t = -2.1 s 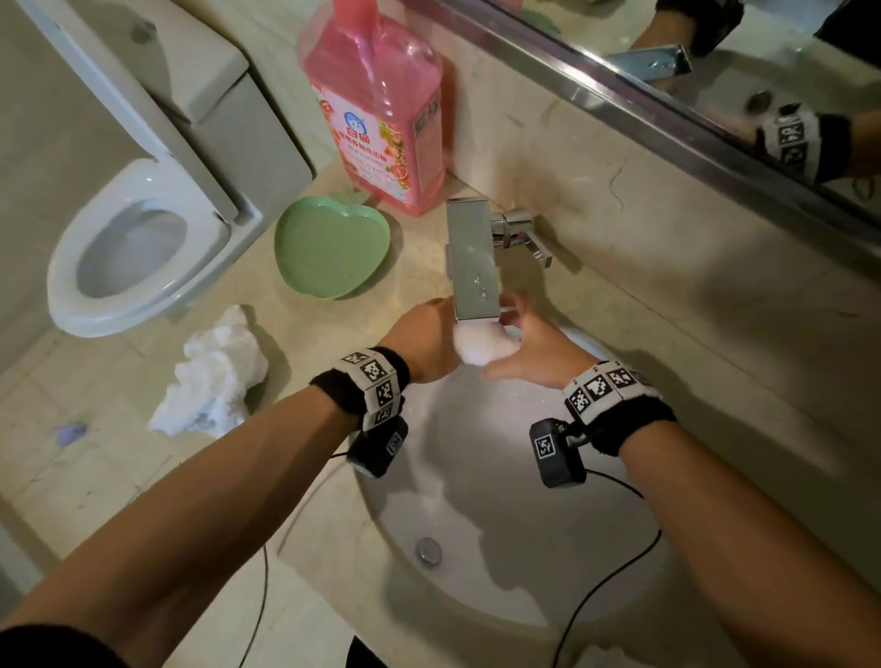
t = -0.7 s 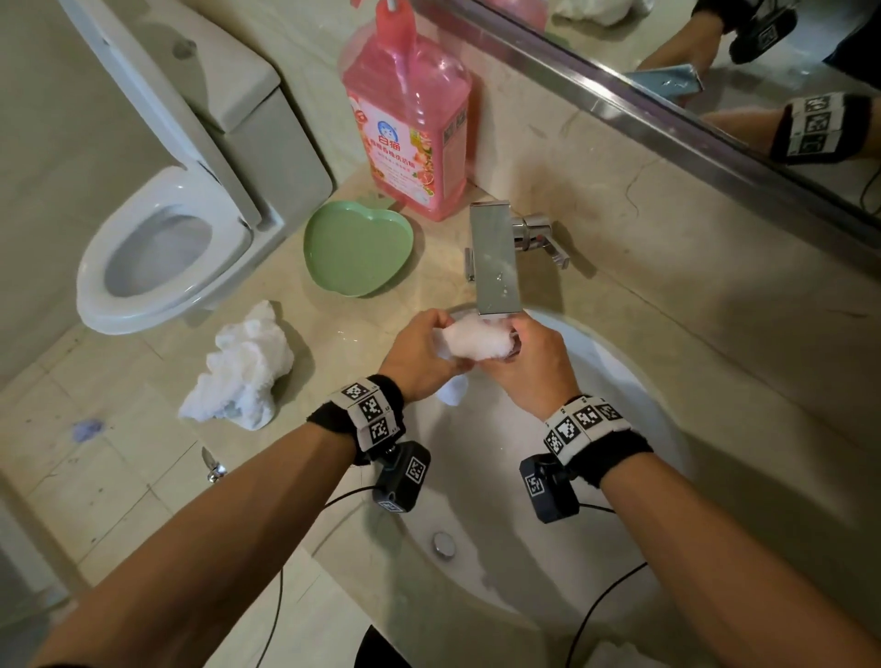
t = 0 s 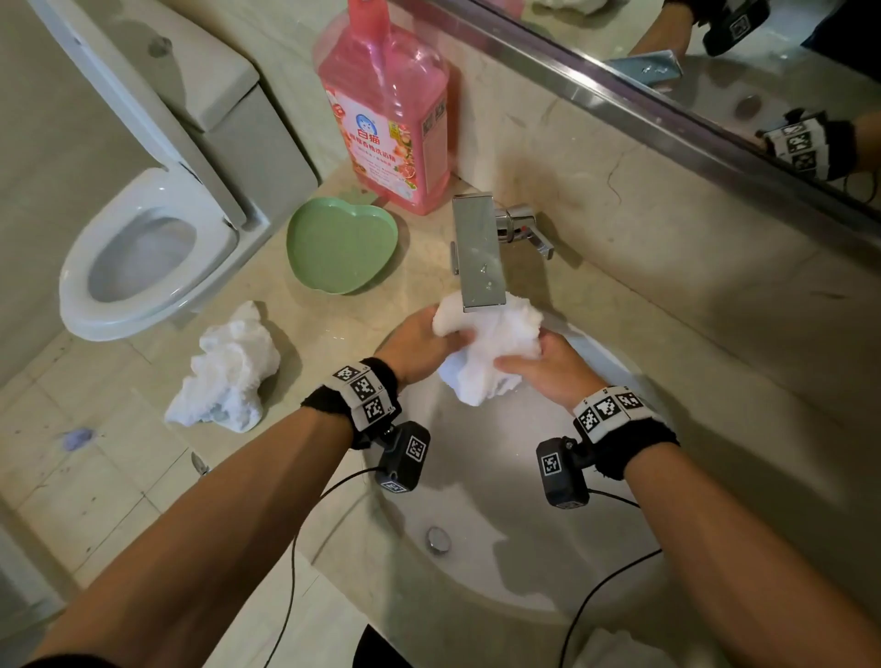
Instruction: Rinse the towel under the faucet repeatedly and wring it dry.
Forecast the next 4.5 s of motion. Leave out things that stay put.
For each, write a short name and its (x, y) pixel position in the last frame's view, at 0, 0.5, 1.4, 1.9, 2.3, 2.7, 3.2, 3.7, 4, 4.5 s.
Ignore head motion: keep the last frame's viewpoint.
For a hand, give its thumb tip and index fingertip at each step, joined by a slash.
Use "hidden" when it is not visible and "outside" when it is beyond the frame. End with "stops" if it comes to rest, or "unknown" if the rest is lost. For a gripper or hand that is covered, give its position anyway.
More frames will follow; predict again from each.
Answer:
white towel: (487, 344) (487, 350) (445, 340) (510, 318) (494, 336) (478, 415) (479, 455) (492, 442) (501, 435) (491, 451)
left hand: (476, 332)/(471, 316) (455, 356)/(469, 340) (441, 379)/(441, 331) (491, 356)/(491, 309) (471, 376)/(464, 326) (455, 385)/(477, 354) (441, 444)/(449, 420) (452, 453)/(447, 432) (454, 452)/(488, 376) (434, 428)/(467, 393)
right hand: (494, 363)/(496, 341) (537, 347)/(506, 332) (479, 326)/(480, 297) (515, 325)/(545, 264) (492, 352)/(509, 293) (442, 447)/(462, 379) (473, 510)/(495, 452) (504, 470)/(499, 418) (478, 472)/(494, 432) (439, 499)/(476, 460)

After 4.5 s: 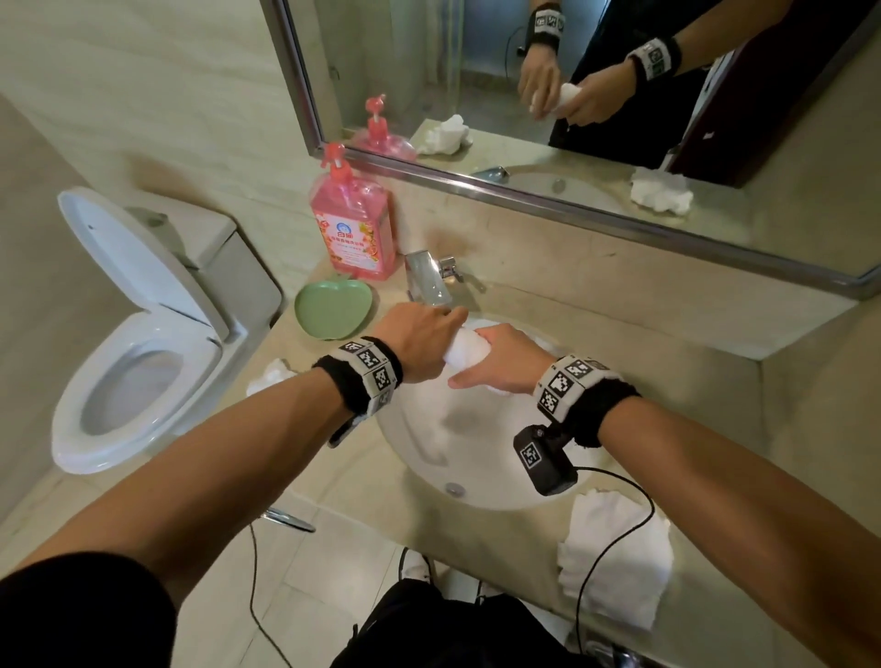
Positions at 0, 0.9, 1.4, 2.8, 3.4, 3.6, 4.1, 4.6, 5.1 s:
white towel: (467, 351) (478, 349) (467, 357) (457, 384) (476, 359) (482, 362) (522, 393) (580, 450) (616, 475)
left hand: (435, 353)/(446, 328) (455, 367)/(464, 327) (435, 355)/(451, 329) (442, 419)/(439, 416) (465, 382)/(458, 356) (462, 381)/(461, 344) (512, 410)/(524, 367) (578, 453)/(563, 443) (644, 492)/(617, 462)
right hand: (448, 380)/(461, 359) (462, 374)/(467, 356) (446, 393)/(454, 375) (465, 386)/(465, 368) (474, 382)/(479, 349) (479, 365)/(487, 349) (522, 368)/(522, 380) (596, 453)/(604, 441) (638, 464)/(638, 468)

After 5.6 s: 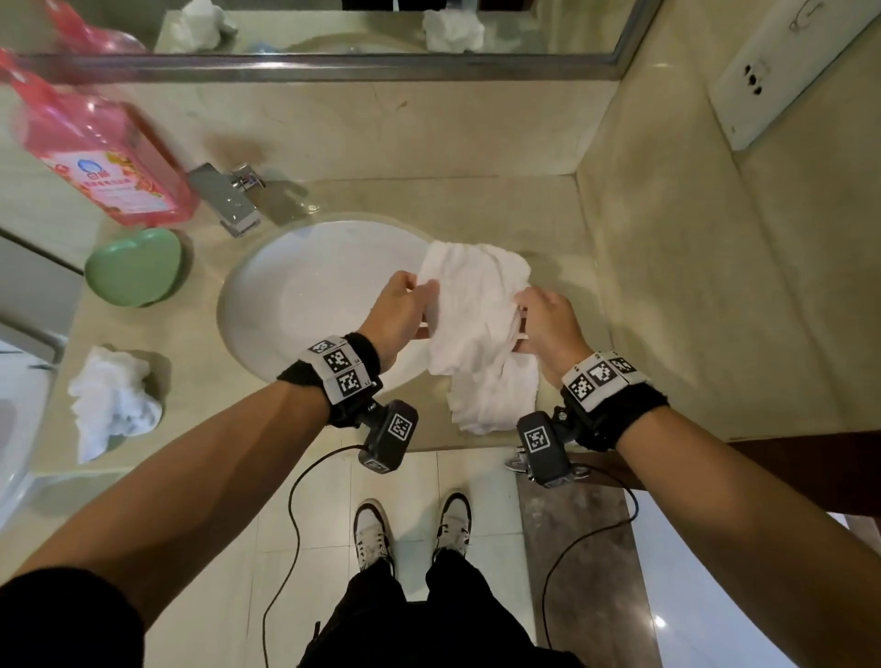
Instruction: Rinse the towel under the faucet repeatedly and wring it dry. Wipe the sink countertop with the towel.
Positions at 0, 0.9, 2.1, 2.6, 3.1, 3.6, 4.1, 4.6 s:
white towel: (475, 306) (495, 379) (481, 384) stops
white towel with flower emblem: (112, 399) (112, 399) (132, 359) (171, 298) (179, 317) (178, 315) (210, 269) (235, 229)
left hand: (433, 283)/(424, 293) (454, 378)/(451, 351) (53, 307)/(74, 330) (106, 283)/(112, 286) (125, 291)/(132, 307) (122, 286)/(134, 305) (175, 300)/(191, 305) (130, 159)/(142, 191)
right hand: (509, 293)/(503, 306) (523, 367)/(538, 346) (86, 320)/(119, 322) (116, 257)/(107, 244) (136, 259)/(143, 259) (139, 254)/(141, 251) (139, 217)/(114, 205) (155, 148)/(172, 115)

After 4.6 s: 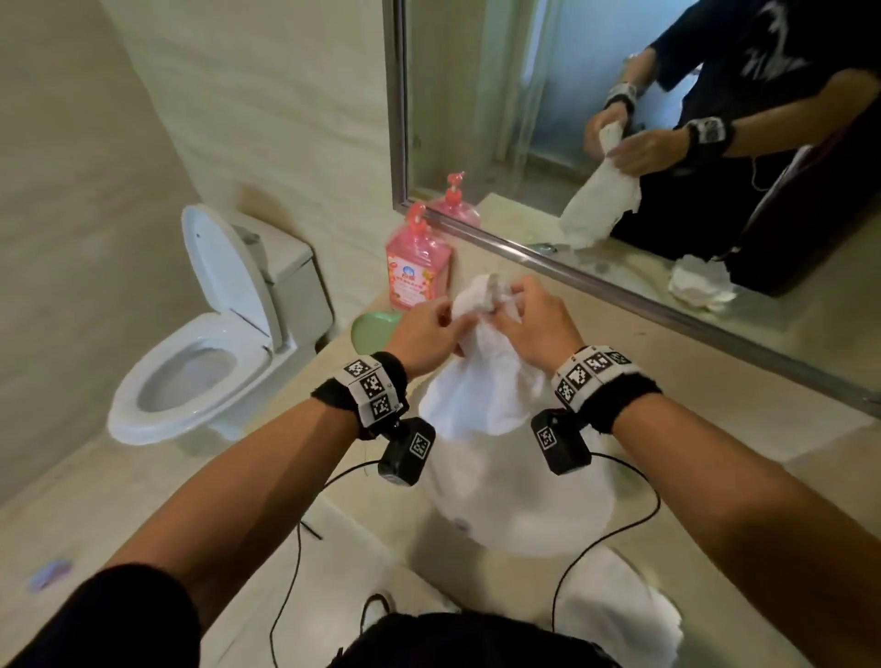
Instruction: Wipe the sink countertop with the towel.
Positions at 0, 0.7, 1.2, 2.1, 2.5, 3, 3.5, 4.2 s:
white towel with flower emblem: (482, 365) (473, 372) (468, 382) (425, 356) (436, 353) (462, 342) (473, 348) (454, 332)
left hand: (473, 312)/(460, 326) (439, 322)/(440, 336) (454, 351)/(462, 329) (432, 315)/(428, 308) (408, 314)/(403, 342) (463, 288)/(471, 307) (480, 291)/(467, 309) (454, 263)/(463, 289)
right hand: (487, 310)/(505, 294) (479, 295)/(487, 302) (463, 278)/(466, 287) (450, 322)/(441, 320) (480, 299)/(470, 312) (467, 262)/(456, 292) (468, 336)/(472, 326) (461, 261)/(455, 291)

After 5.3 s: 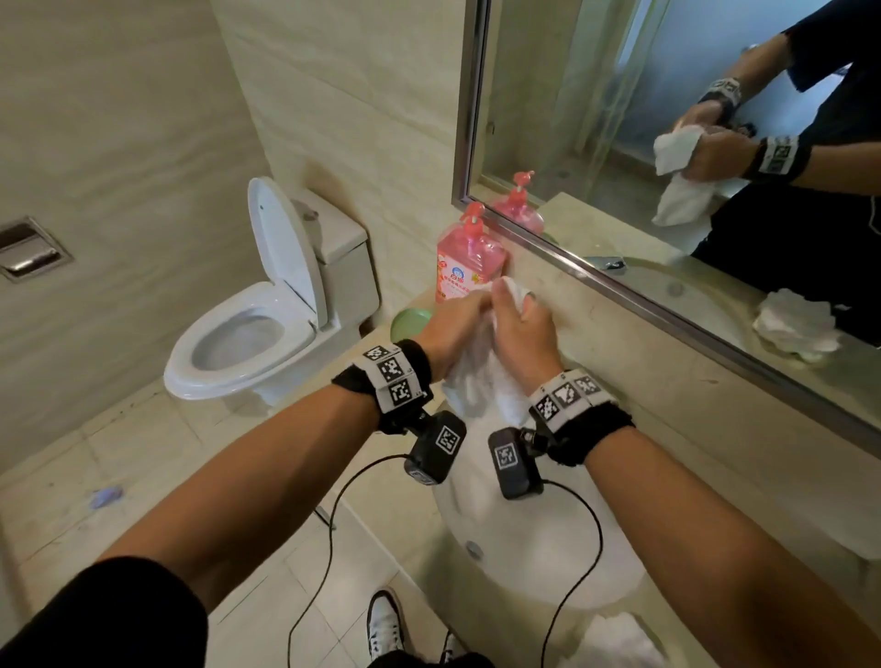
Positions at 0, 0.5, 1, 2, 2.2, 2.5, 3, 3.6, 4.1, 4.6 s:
white towel with flower emblem: (485, 358) (470, 362) (471, 350) (475, 362) (484, 331) (487, 331) (478, 353) (465, 378) (471, 392) (486, 379)
left hand: (496, 296)/(503, 315) (477, 380)/(468, 360) (462, 293)/(462, 330) (456, 351)/(450, 352) (472, 306)/(468, 325) (483, 293)/(498, 322) (441, 383)/(432, 329) (455, 347)/(445, 351) (479, 291)/(491, 310) (516, 319)/(514, 334)
right hand: (494, 284)/(486, 306) (488, 310)/(506, 335) (485, 324)/(490, 335) (499, 391)/(519, 383) (509, 338)/(515, 331) (485, 301)/(484, 316) (488, 356)/(530, 352) (519, 344)/(541, 370) (473, 303)/(468, 318) (511, 289)/(499, 321)

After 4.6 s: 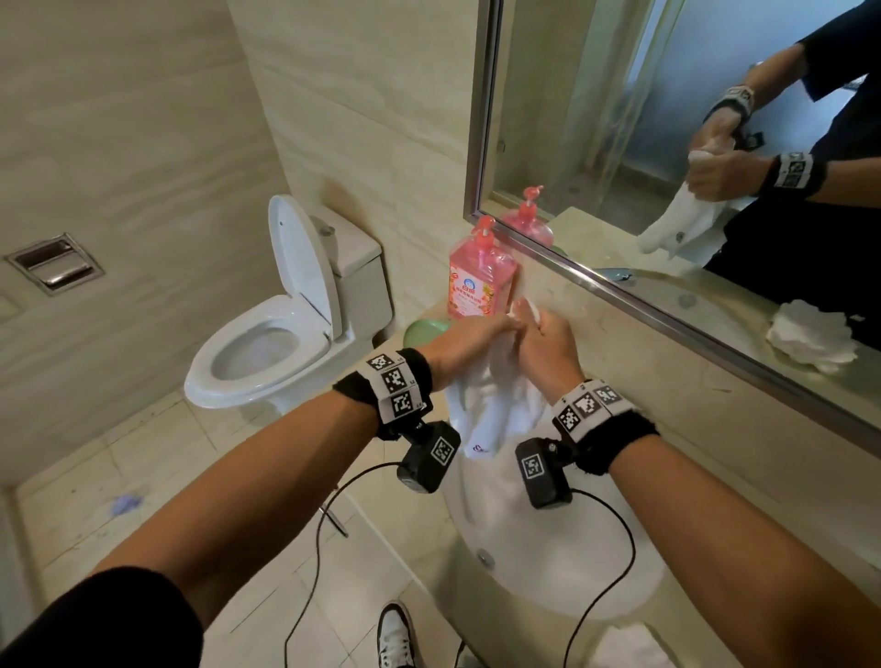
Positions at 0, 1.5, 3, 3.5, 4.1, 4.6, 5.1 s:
white towel with flower emblem: (496, 383) (483, 393) (492, 389) (506, 350) (500, 364) (511, 323) (511, 395)
left hand: (524, 325)/(523, 340) (451, 380)/(446, 373) (438, 377)/(437, 374) (505, 294)/(516, 333) (453, 360)/(448, 355) (498, 306)/(506, 340) (504, 422)/(483, 418)
right hand: (520, 297)/(508, 327) (500, 377)/(535, 370) (511, 393)/(528, 397) (513, 299)/(508, 324) (506, 394)/(530, 374) (501, 321)/(504, 338) (529, 411)/(533, 414)

